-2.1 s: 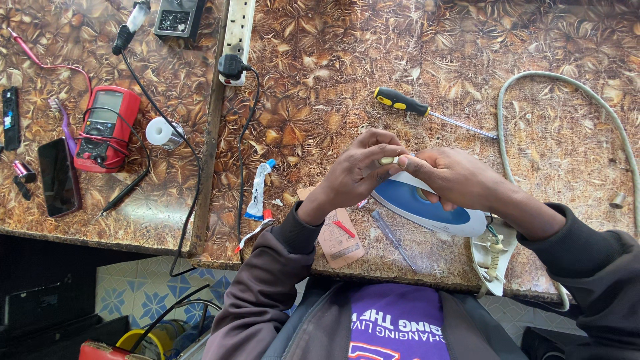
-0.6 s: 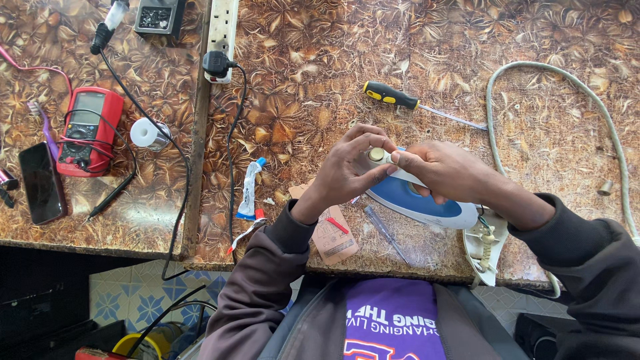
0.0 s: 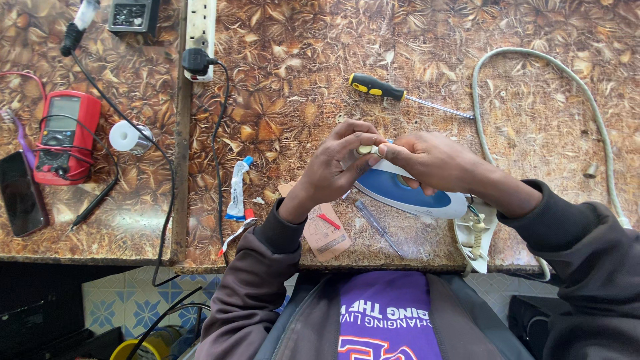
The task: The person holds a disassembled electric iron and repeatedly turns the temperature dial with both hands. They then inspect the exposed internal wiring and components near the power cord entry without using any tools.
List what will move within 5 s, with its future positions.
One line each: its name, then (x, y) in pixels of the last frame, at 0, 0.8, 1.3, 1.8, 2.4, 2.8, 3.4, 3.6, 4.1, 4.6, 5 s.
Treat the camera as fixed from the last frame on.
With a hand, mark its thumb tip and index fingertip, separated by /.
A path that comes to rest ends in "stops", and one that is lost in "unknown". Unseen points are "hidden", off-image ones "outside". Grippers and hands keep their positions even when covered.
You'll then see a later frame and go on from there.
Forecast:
left hand: (378, 157)/(381, 145) (381, 163)/(380, 142) (381, 162)/(379, 141) (380, 161)/(381, 144) (384, 164)/(391, 135) (378, 157)/(387, 143) (381, 160)/(386, 142) (381, 161)/(382, 142) stops

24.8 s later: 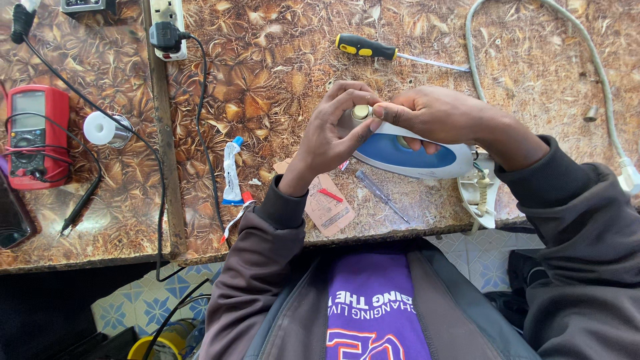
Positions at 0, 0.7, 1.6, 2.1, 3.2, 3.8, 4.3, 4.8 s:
blue and white electric iron: (408, 149) (410, 145) (397, 138) (395, 133) (397, 137) stops
left hand: (378, 123)/(379, 104) (391, 151)/(378, 96) (382, 127)/(353, 76) (377, 119)/(355, 72) (379, 120)/(358, 75) (377, 127)/(357, 75) stops
right hand: (373, 104)/(401, 139) (402, 97)/(406, 112) (415, 117)/(415, 119) (492, 160)/(487, 121) (414, 205)/(427, 218) (416, 206)/(424, 208) stops

